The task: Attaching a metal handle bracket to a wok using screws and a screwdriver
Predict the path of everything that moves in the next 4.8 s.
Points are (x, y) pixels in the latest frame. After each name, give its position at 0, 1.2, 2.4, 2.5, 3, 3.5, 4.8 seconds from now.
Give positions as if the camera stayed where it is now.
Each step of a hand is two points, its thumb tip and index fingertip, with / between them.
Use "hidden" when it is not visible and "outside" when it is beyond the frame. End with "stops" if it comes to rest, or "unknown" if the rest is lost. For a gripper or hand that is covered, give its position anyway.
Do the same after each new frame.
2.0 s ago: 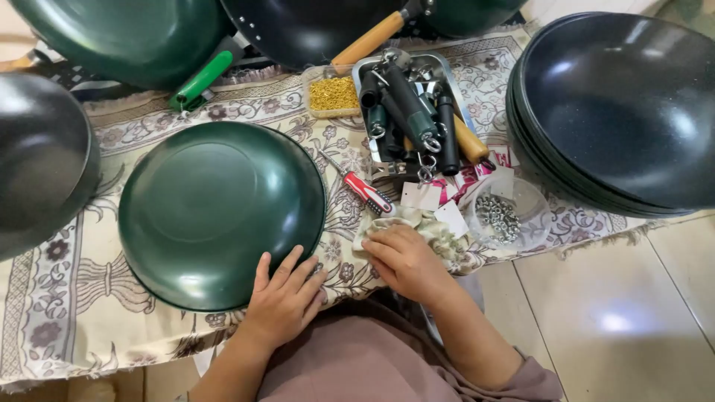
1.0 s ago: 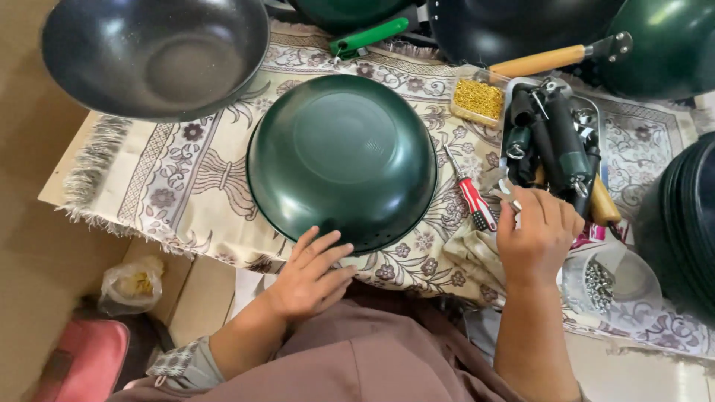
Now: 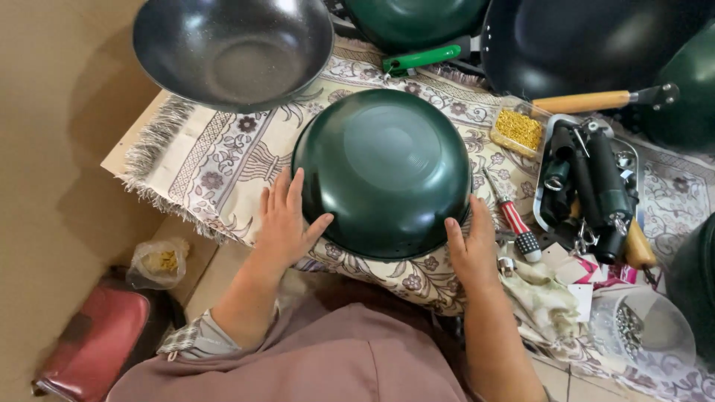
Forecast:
dark green wok without handle: (382, 174) (385, 180) (386, 178) (387, 179) (400, 179) (415, 182) (412, 117)
metal handle bracket: (504, 257) (504, 257) (504, 257) (504, 257) (504, 257) (504, 257) (520, 252)
left hand: (335, 218)/(300, 169) (322, 222)/(296, 187) (325, 209)/(294, 173) (325, 211)/(295, 174) (315, 196)/(303, 157) (394, 260)/(412, 244) (429, 184)/(436, 182)
right hand: (449, 220)/(473, 197) (437, 233)/(466, 202) (438, 223)/(468, 197) (442, 222)/(469, 197) (471, 230)/(490, 213) (466, 243)/(483, 222) (501, 265)/(520, 260)

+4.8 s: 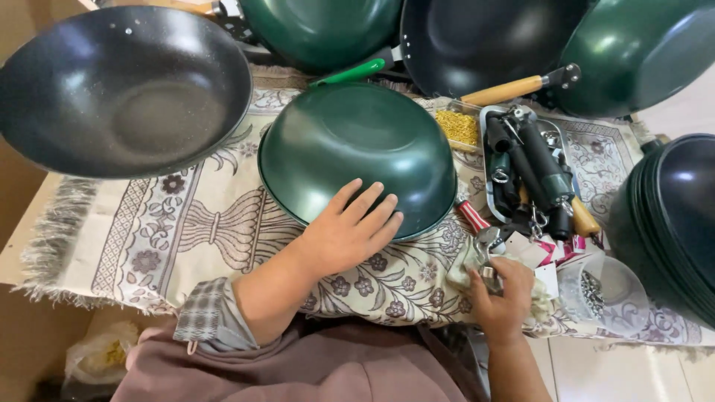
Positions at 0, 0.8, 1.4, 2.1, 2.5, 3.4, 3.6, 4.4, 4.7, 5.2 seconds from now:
dark green wok without handle: (359, 161) (351, 158) (360, 155) (362, 154) (366, 155) (370, 173) (374, 192) (389, 209) stops
metal handle bracket: (487, 255) (414, 225) (412, 234) (410, 233) (411, 233) (409, 261) (404, 290) (411, 296) stops
left hand: (390, 219)/(397, 217) (394, 225)/(398, 221) (396, 223)/(403, 218) (399, 225)/(397, 222) (400, 226)/(394, 224) (396, 248)/(392, 247) (389, 276)/(387, 274) (401, 295)/(406, 285) stops
right hand: (474, 271)/(490, 262) (417, 248)/(413, 241) (407, 249)/(419, 245) (402, 250)/(412, 243) (403, 247)/(412, 241) (418, 242)/(427, 236) (415, 267)/(407, 271) (418, 281)/(409, 273) stops

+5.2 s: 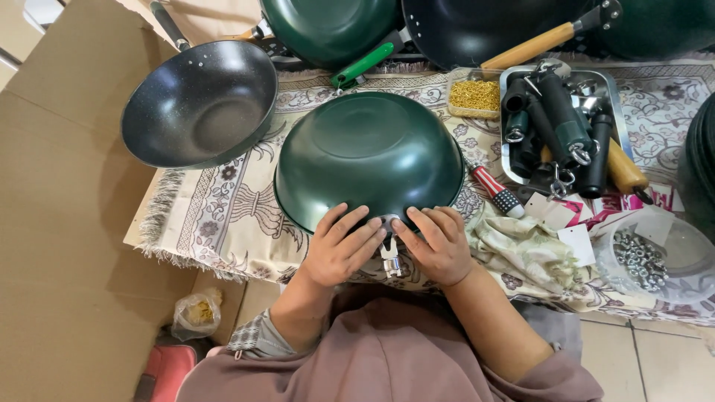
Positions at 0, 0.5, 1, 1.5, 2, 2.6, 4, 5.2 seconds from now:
dark green wok without handle: (369, 165) (369, 165) (377, 170) (386, 175) (376, 164) (375, 161) (361, 171) (337, 176)
metal handle bracket: (389, 243) (390, 243) (399, 247) (399, 254) (397, 252) (398, 247) (385, 254) (372, 251)
left hand: (380, 237)/(387, 231) (380, 236)/(386, 231) (383, 238)/(392, 238) (387, 244)/(393, 245) (386, 239)/(391, 243) (384, 241)/(393, 239) (370, 251)/(380, 243) (363, 242)/(368, 237)
right hand: (404, 233)/(392, 223) (405, 236)/(390, 222) (488, 385)/(483, 381) (461, 387)/(461, 377) (660, 252)/(646, 242) (639, 258)/(630, 250) (636, 256)/(636, 252) (482, 267)/(486, 264)

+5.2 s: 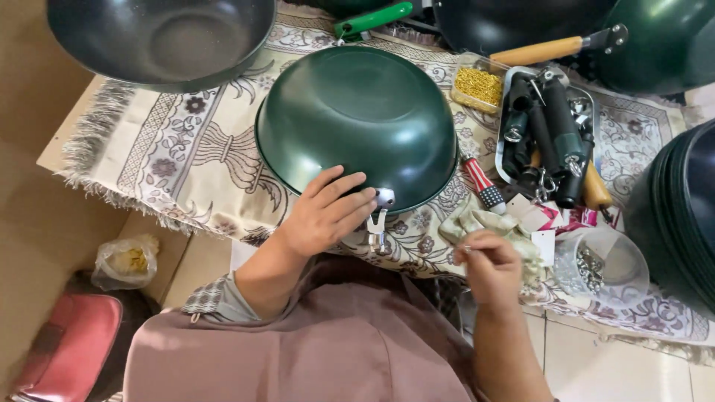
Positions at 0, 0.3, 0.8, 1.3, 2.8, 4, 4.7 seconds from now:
dark green wok without handle: (356, 130) (349, 125) (338, 116) (340, 113) (364, 127) (382, 124) (368, 116)
metal handle bracket: (379, 217) (373, 208) (364, 202) (365, 199) (388, 211) (402, 198) (395, 194)
small silver screw: (466, 249) (393, 213) hidden hidden (393, 189) (402, 175) (399, 175)
left hand: (372, 206)/(376, 202) (364, 197)/(369, 192) (362, 207)/(360, 187) (360, 191)/(358, 185) (376, 201)/(379, 195) (404, 181)/(387, 154) (387, 180)/(379, 162)
right hand: (465, 249)/(470, 246) (395, 211)/(400, 210) (385, 194)/(387, 190) (414, 231)/(415, 226) (399, 194)/(397, 181) (426, 191)/(421, 195) (480, 198)/(490, 190)

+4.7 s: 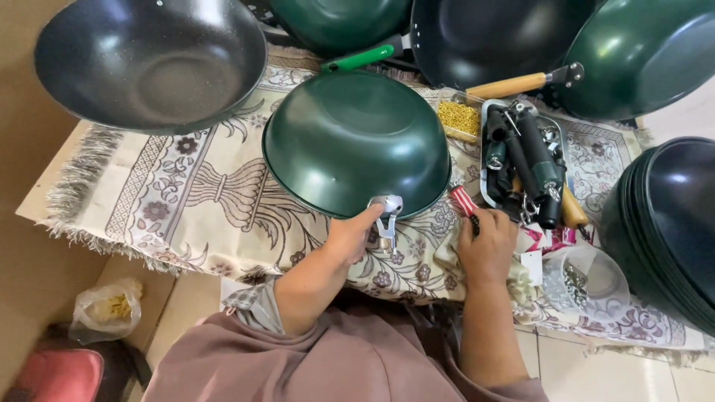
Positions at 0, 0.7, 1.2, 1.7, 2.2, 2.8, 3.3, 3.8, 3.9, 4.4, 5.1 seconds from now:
dark green wok without handle: (356, 145) (359, 146) (361, 145) (376, 143) (347, 139) (334, 138) (333, 137) (342, 135) (341, 137) (368, 139) (362, 149)
metal handle bracket: (387, 220) (390, 223) (382, 224) (386, 220) (353, 221) (337, 218) (337, 217) (346, 217) (346, 218) (379, 219) (398, 225)
small silver screw: (389, 201) (390, 202) (381, 204) (385, 201) (351, 201) (334, 199) (335, 199) (343, 198) (343, 198) (376, 199) hidden
left hand: (378, 207)/(369, 189) (383, 206)/(377, 199) (379, 207)/(370, 191) (387, 202)/(378, 187) (345, 206)/(344, 187) (330, 205)/(341, 202) (331, 205)/(342, 201) (339, 204)/(346, 195) (339, 204)/(351, 200) (376, 201)/(367, 185) (403, 208)/(382, 187)
right hand: (467, 220)/(476, 212) (463, 225)/(474, 209) (503, 242)/(512, 233) (608, 277)/(599, 267) (570, 278)/(560, 273) (554, 294)/(563, 281) (566, 279)/(553, 274) (563, 280)/(546, 271) (562, 275)/(546, 269) (583, 263)/(581, 264) (414, 213)/(412, 213)

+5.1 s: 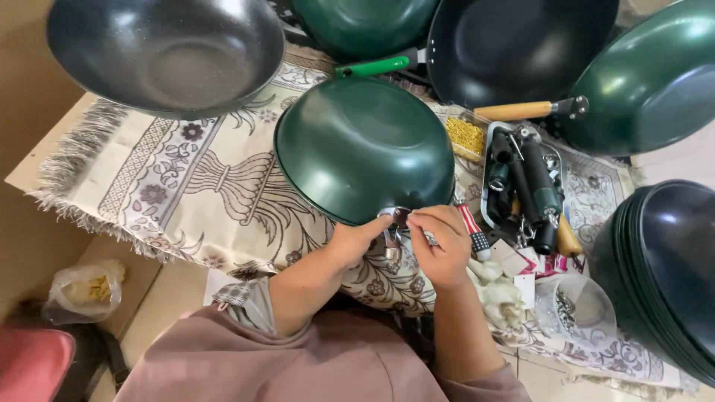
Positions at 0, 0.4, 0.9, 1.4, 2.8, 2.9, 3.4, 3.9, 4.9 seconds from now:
small silver nut: (408, 219) (395, 212) stops

